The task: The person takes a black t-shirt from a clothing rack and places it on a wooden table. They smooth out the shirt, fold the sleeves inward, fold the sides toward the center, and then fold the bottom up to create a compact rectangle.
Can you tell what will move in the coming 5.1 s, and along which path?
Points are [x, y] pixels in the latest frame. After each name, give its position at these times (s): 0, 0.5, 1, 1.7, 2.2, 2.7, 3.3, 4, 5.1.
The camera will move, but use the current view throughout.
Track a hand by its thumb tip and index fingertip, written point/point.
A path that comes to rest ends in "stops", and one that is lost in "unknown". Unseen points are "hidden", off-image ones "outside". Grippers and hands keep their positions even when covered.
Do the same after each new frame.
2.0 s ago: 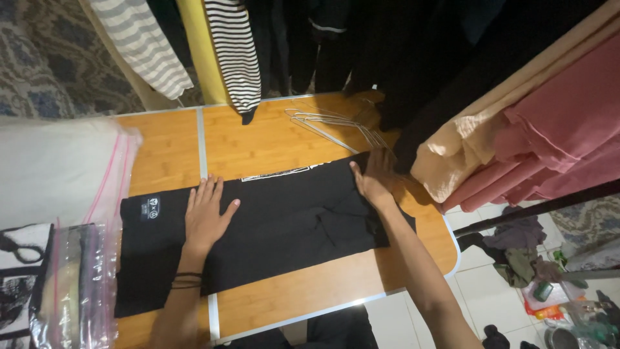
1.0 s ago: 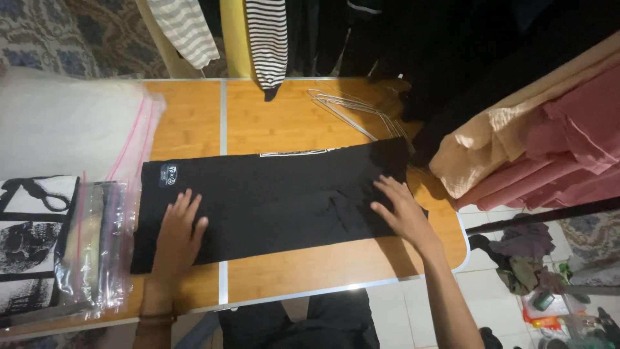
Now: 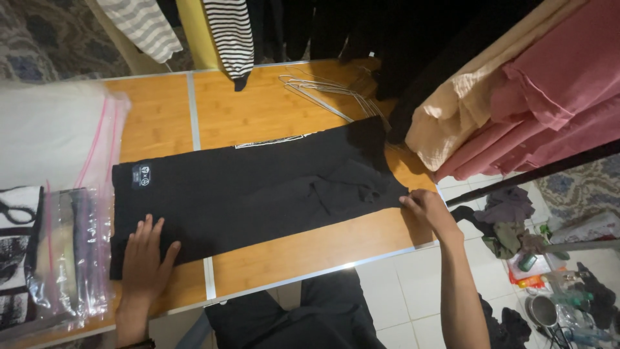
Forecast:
left hand: [177, 242]/[159, 220] [181, 241]/[172, 220] [324, 213]/[324, 194] [334, 196]/[326, 181] [341, 208]/[337, 196] [345, 187]/[339, 177] [320, 154]/[312, 154] [333, 178]/[313, 137] [330, 172]/[332, 148]
right hand: [401, 200]/[410, 206] [387, 200]/[395, 184] [362, 188]/[372, 167] [357, 172]/[360, 163] [356, 176]/[357, 165] [361, 192]/[360, 174] [353, 147]/[357, 129] [368, 159]/[384, 138] [351, 159]/[348, 143]

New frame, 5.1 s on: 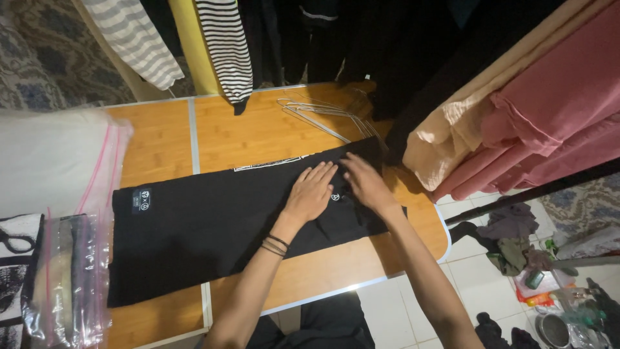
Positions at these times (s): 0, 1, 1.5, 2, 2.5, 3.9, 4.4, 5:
left hand: [327, 189]/[329, 165] [185, 256]/[178, 239] [162, 260]/[155, 251] [158, 238]/[149, 232] [144, 236]/[136, 224] [167, 256]/[146, 231] [304, 212]/[298, 195] [322, 184]/[318, 181]
right hand: [349, 176]/[345, 160] [333, 216]/[339, 203] [337, 213]/[346, 203] [333, 201]/[342, 191] [370, 178]/[371, 166] [324, 207]/[328, 181] [357, 189]/[362, 177] [368, 178]/[368, 173]

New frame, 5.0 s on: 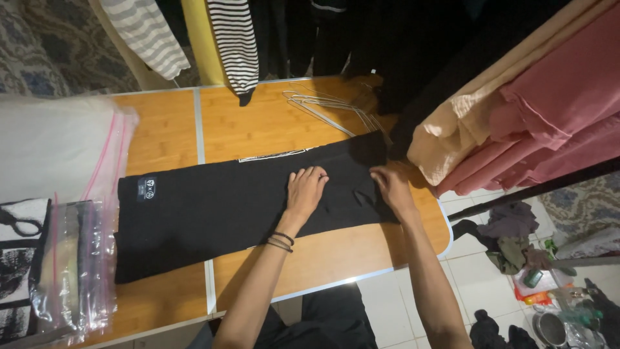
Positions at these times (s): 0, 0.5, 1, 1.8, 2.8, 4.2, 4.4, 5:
left hand: [327, 179]/[324, 176] [337, 210]/[335, 201] [328, 179]/[323, 175] [329, 151]/[321, 143] [313, 148]/[305, 148] [322, 182]/[329, 162] [315, 200]/[332, 187] [318, 215]/[323, 213]
right hand: [373, 174]/[374, 169] [375, 199]/[376, 191] [388, 182]/[378, 178] [378, 132]/[382, 129] [355, 146]/[353, 130] [376, 180]/[372, 153] [380, 202]/[368, 180] [383, 206]/[377, 198]

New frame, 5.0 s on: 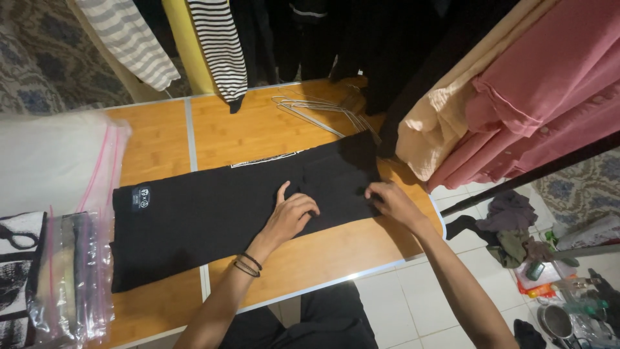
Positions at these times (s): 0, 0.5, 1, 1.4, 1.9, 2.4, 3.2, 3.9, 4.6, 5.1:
left hand: [311, 215]/[316, 212] [322, 228]/[320, 216] [318, 196]/[319, 192] [315, 141]/[314, 137] [314, 186]/[313, 182] [334, 199]/[333, 178] [307, 213]/[289, 185] [161, 230]/[128, 223] [154, 202]/[134, 184] [142, 196]/[123, 182]
right hand: [375, 202]/[369, 195] [368, 211]/[368, 204] [364, 185]/[364, 177] [361, 132]/[359, 116] [367, 185]/[364, 178] [340, 190]/[342, 170] [333, 190]/[349, 164] [320, 199]/[328, 173] stops

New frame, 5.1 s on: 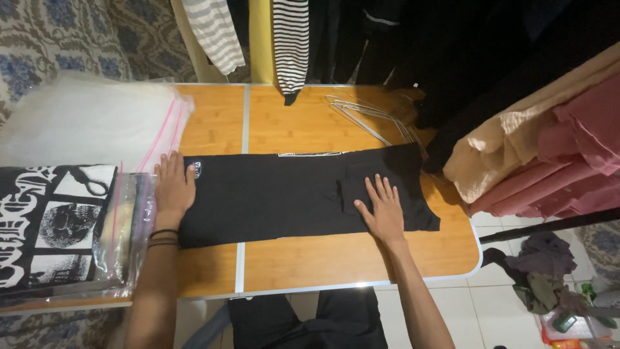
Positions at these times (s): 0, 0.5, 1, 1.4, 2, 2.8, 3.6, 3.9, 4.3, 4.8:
black t-shirt with white print: [297, 196] [297, 196] [297, 196] [296, 195] [297, 197] [300, 195] [318, 198] stops
left hand: [192, 167]/[178, 152] [237, 187]/[228, 166] [208, 189]/[196, 173] [184, 200]/[160, 193] [185, 200]/[167, 195] [190, 197]/[172, 182] [253, 228]/[243, 193] [255, 240]/[226, 221] [247, 227]/[224, 217] [251, 218]/[227, 199]
right hand: [356, 202]/[368, 179] [320, 198]/[324, 173] [286, 198]/[292, 172] [285, 197]/[292, 173] [285, 198]/[293, 175] [286, 198]/[294, 175] [230, 161]/[231, 159] [232, 162]/[232, 160] [239, 162]/[241, 151] [209, 180]/[207, 158]

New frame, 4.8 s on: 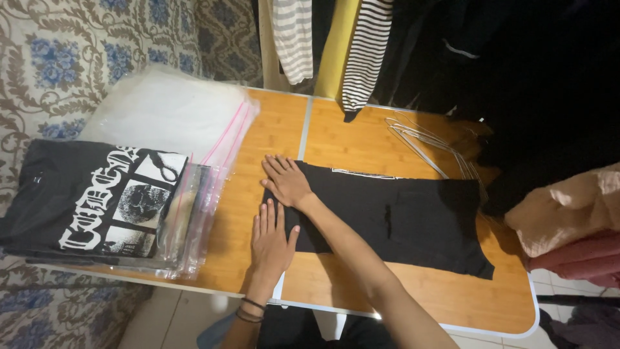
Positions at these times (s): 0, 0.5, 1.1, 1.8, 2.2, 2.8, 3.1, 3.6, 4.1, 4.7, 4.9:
black t-shirt with white print: [371, 217] [370, 218] [373, 221] [378, 219] [343, 227] [329, 231] [343, 224] [352, 219] stops
left hand: [297, 227]/[277, 203] [263, 232]/[248, 214] [268, 232]/[264, 227] [272, 173]/[285, 170] [223, 189]/[240, 186] [217, 196]/[225, 184] [313, 170]/[312, 159] [390, 168]/[382, 162] [399, 171]/[391, 168] stops
right hand: [262, 182]/[264, 161] [272, 177]/[270, 159] [274, 214]/[282, 202] [276, 241]/[275, 239] [240, 267]/[239, 263] [274, 284]/[263, 270] [348, 255]/[341, 244] [411, 238]/[410, 226] [419, 242]/[426, 233] stops

